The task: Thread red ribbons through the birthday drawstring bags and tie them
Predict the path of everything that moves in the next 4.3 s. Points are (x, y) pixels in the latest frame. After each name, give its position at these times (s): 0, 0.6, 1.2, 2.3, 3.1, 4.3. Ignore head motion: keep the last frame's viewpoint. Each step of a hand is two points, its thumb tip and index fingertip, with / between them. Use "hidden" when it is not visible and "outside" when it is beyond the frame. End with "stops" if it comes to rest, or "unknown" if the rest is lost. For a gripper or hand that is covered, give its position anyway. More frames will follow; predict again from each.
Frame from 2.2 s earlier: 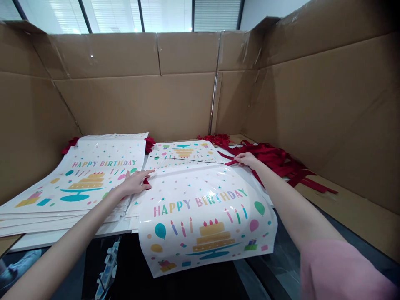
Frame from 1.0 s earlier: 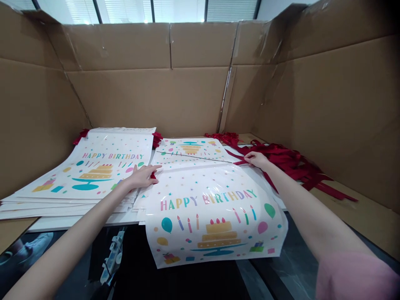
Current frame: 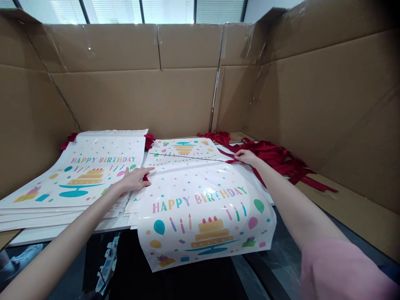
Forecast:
white Happy Birthday drawstring bag: (201, 205) (202, 205) (200, 205) (197, 201) (197, 204) (190, 192)
thin metal threading rod: (188, 157) (188, 157) (185, 155) (185, 146) stops
left hand: (150, 182)/(154, 169) (150, 182)/(154, 169) (151, 182)/(155, 169) (150, 181)/(156, 170) (150, 179)/(156, 171) (159, 158)/(158, 159)
right hand: (233, 158)/(234, 157) (235, 158)/(235, 157) (191, 159)/(188, 159) (208, 166)/(204, 160) (218, 166)/(224, 158) (203, 155)/(204, 153)

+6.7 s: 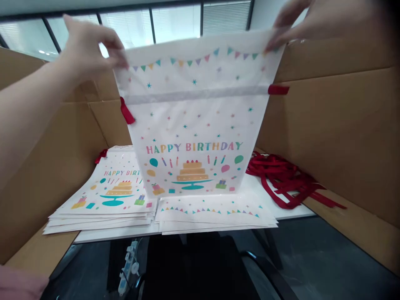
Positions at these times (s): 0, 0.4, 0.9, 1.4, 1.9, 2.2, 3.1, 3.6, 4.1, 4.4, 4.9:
white Happy Birthday drawstring bag: (195, 125) (189, 128) (151, 154) (134, 166) (135, 175) (133, 176) (132, 177) (128, 176) (126, 176) (127, 176) (130, 177)
red ribbon: (278, 90) (262, 100) (210, 117) (187, 125) (169, 147) (169, 151) stops
left hand: (129, 58)/(121, 58) (128, 75)/(123, 74) unknown
right hand: (270, 39)/(273, 35) (246, 61)/(254, 53) unknown

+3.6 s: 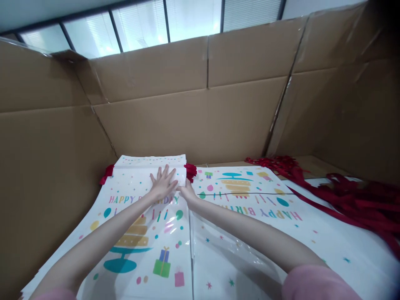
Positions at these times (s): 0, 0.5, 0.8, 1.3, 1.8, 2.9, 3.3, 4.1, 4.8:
left hand: (177, 181)/(175, 169) (178, 182)/(176, 169) (191, 187)/(191, 173) (196, 179)/(195, 174) (189, 173)/(186, 167) (192, 174)/(193, 167) (191, 175)/(193, 168) (188, 175)/(186, 162) (187, 176)/(184, 164)
right hand: (178, 188)/(179, 175) (177, 188)/(182, 174) (188, 200)/(192, 184) (259, 225)/(249, 203) (268, 223)/(257, 202) (199, 166)/(196, 166) (197, 162)/(195, 163) (194, 163)/(195, 163) (195, 166)/(196, 164)

